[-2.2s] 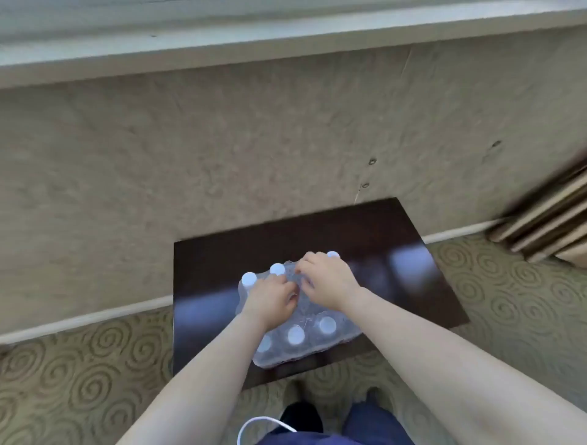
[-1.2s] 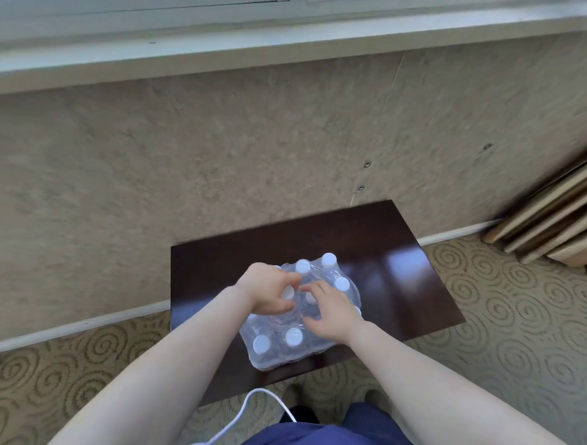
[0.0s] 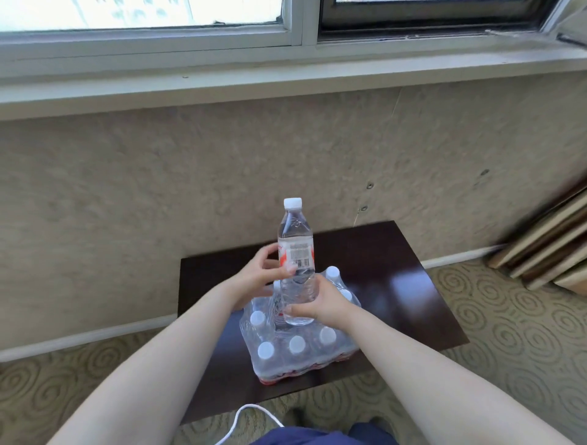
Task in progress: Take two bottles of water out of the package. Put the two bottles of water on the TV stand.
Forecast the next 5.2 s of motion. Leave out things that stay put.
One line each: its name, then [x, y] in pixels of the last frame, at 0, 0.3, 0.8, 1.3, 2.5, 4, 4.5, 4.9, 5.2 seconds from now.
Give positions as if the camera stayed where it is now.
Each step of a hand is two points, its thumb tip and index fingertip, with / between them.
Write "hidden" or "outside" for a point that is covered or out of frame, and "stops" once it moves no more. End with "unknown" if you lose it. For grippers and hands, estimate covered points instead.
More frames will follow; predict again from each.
clear water bottle with red and white label: [296, 263] [292, 263] [284, 274] [279, 277] [278, 284] [262, 273] [192, 326] outside outside
clear water bottle with red and white label: hidden hidden [315, 314] [319, 310] [314, 258] [301, 261] [243, 292] [149, 414] outside
left hand: [297, 270]/[286, 246] [304, 297]/[298, 260] [296, 308]/[288, 269] [293, 311]/[287, 272] [287, 316]/[295, 288] [277, 307]/[275, 263] [227, 357]/[205, 310] outside outside
right hand: [284, 312]/[290, 282] [281, 310]/[288, 283] [330, 308]/[317, 302] [317, 312]/[317, 293] [310, 216]/[309, 227] [299, 283]/[290, 251] [249, 315]/[227, 288] [161, 442]/[127, 418] outside

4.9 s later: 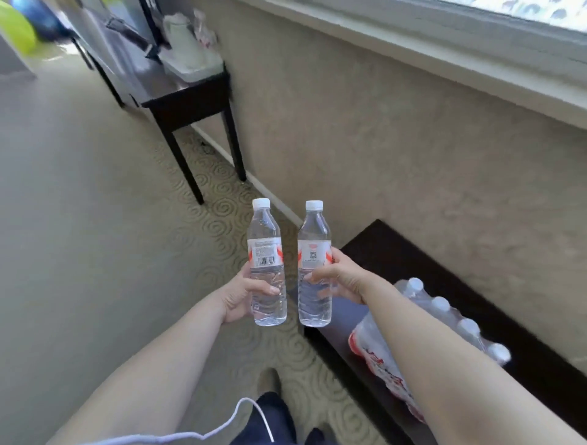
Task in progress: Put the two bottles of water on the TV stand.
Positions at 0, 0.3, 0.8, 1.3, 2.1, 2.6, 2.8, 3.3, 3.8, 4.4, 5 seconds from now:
clear water bottle with red and white label: [266, 263] [171, 256] [26, 206] [13, 162] [32, 83] [37, 48] [52, 41] [92, 17] [114, 14] [122, 15] [129, 21]
clear water bottle with red and white label: [315, 265] [214, 247] [72, 195] [53, 152] [56, 77] [52, 43] [66, 37] [105, 25] [119, 17] [136, 29] [138, 31]
left hand: [277, 299]/[281, 262] [197, 288]/[201, 255] [73, 239]/[81, 215] [49, 191]/[57, 175] [54, 112]/[66, 105] [55, 73]/[69, 70] [67, 66]/[81, 63] [101, 43]/[116, 39] [120, 42]/[138, 37] [131, 40]/[147, 38] [138, 47]/[151, 44]
right hand: [309, 282]/[306, 256] [222, 267]/[218, 246] [94, 218]/[92, 205] [73, 176]/[69, 169] [71, 101]/[68, 94] [64, 63]/[68, 60] [76, 55]/[82, 52] [112, 43]/[120, 38] [126, 39]/[134, 32] [137, 46]/[155, 44] [140, 48]/[157, 46]

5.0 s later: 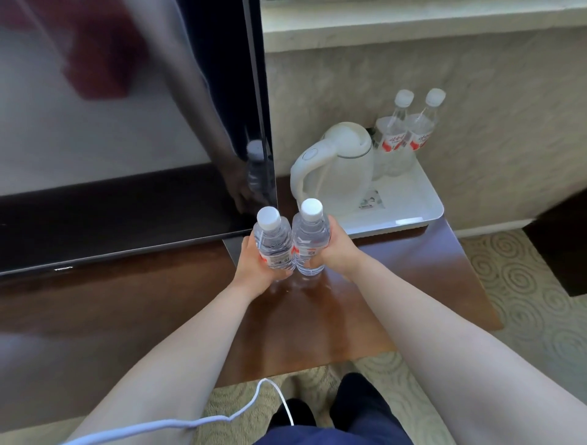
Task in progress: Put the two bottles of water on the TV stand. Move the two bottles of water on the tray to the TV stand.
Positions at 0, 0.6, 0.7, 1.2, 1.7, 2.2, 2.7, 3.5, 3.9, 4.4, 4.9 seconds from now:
clear water bottle with red and white label: [392, 134] [392, 134] [392, 134] [392, 134] [392, 134] [392, 134] [398, 132] [421, 154] [429, 207] [375, 299] [281, 361]
clear water bottle with red and white label: [418, 132] [418, 132] [418, 132] [418, 132] [418, 132] [418, 132] [421, 131] [453, 152] [473, 214] [419, 306] [326, 350]
left hand: [298, 271]/[279, 239] [300, 271]/[278, 241] [300, 271]/[276, 242] [347, 299]/[347, 296] [410, 210]/[413, 196] [413, 145]/[395, 117] [407, 129]/[390, 112] [427, 155]/[424, 129] [443, 210]/[446, 173] [388, 307]/[391, 252] [294, 373]/[287, 319]
right hand: [307, 267]/[309, 228] [308, 268]/[311, 230] [305, 267]/[310, 230] [337, 268]/[344, 244] [428, 208]/[427, 189] [430, 147]/[435, 130] [423, 137]/[425, 111] [459, 159]/[458, 124] [484, 221]/[496, 188] [430, 320]/[431, 271] [327, 373]/[323, 303]

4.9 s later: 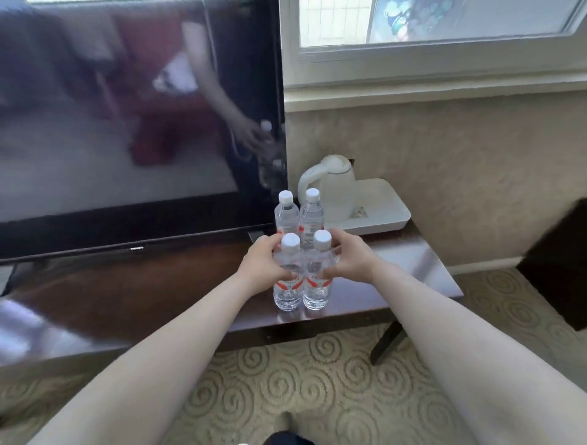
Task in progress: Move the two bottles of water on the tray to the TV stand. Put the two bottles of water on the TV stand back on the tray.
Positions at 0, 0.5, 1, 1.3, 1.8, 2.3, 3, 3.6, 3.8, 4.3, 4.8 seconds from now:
clear water bottle with red and white label: [288, 220] [288, 220] [288, 220] [288, 220] [288, 220] [288, 220] [290, 224] [331, 212] [366, 179] [378, 172] [369, 168]
clear water bottle with red and white label: [312, 217] [312, 217] [312, 217] [312, 217] [312, 217] [312, 217] [313, 221] [355, 213] [391, 176] [403, 163] [391, 160]
clear water bottle with red and white label: [289, 273] [219, 256] [211, 247] [211, 247] [211, 261] stops
clear water bottle with red and white label: [318, 271] [242, 251] [231, 239] [229, 237] [230, 242] [230, 242] [230, 242] [230, 242] [230, 242] hidden hidden
left hand: [297, 274]/[293, 243] [218, 253]/[215, 229] [208, 242]/[204, 219] [209, 242]/[206, 218] [212, 288]/[193, 271] [294, 243]/[282, 217] [303, 226]/[291, 208] [346, 217]/[335, 191] [383, 186]/[370, 156] [388, 182]/[378, 162] [379, 172]/[367, 162]
right hand: [318, 275]/[316, 237] [241, 253]/[242, 223] [228, 241]/[230, 214] [223, 239]/[228, 214] [240, 259]/[253, 220] [320, 245]/[317, 228] [312, 226]/[307, 201] [355, 218]/[348, 199] [392, 181]/[379, 157] [400, 175]/[397, 157] [388, 169]/[387, 150]

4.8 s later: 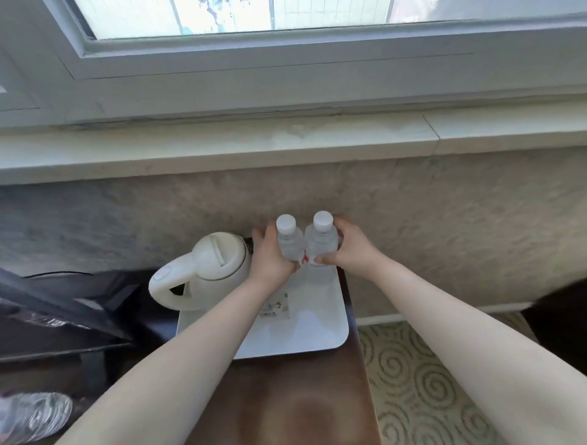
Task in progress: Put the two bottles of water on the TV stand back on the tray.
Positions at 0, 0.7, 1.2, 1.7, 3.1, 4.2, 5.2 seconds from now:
left hand: [302, 259]/[288, 235] [298, 245]/[279, 221] [301, 246]/[272, 216] [278, 217]/[287, 200] [293, 207]/[278, 200] [287, 224]/[297, 214] [290, 214]/[284, 201]
right hand: [315, 259]/[316, 225] [311, 246]/[316, 217] [311, 246]/[322, 210] [318, 224]/[315, 192] [309, 209]/[326, 201] [330, 222]/[317, 207] [313, 213]/[321, 198]

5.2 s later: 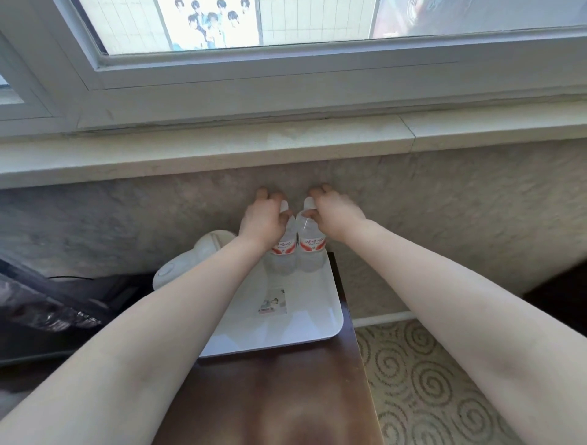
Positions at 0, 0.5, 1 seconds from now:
left hand: [286, 211]/[280, 200] [275, 240]/[281, 200] [275, 234]/[279, 195]
right hand: [307, 209]/[314, 196] [318, 239]/[310, 198] [317, 230]/[308, 195]

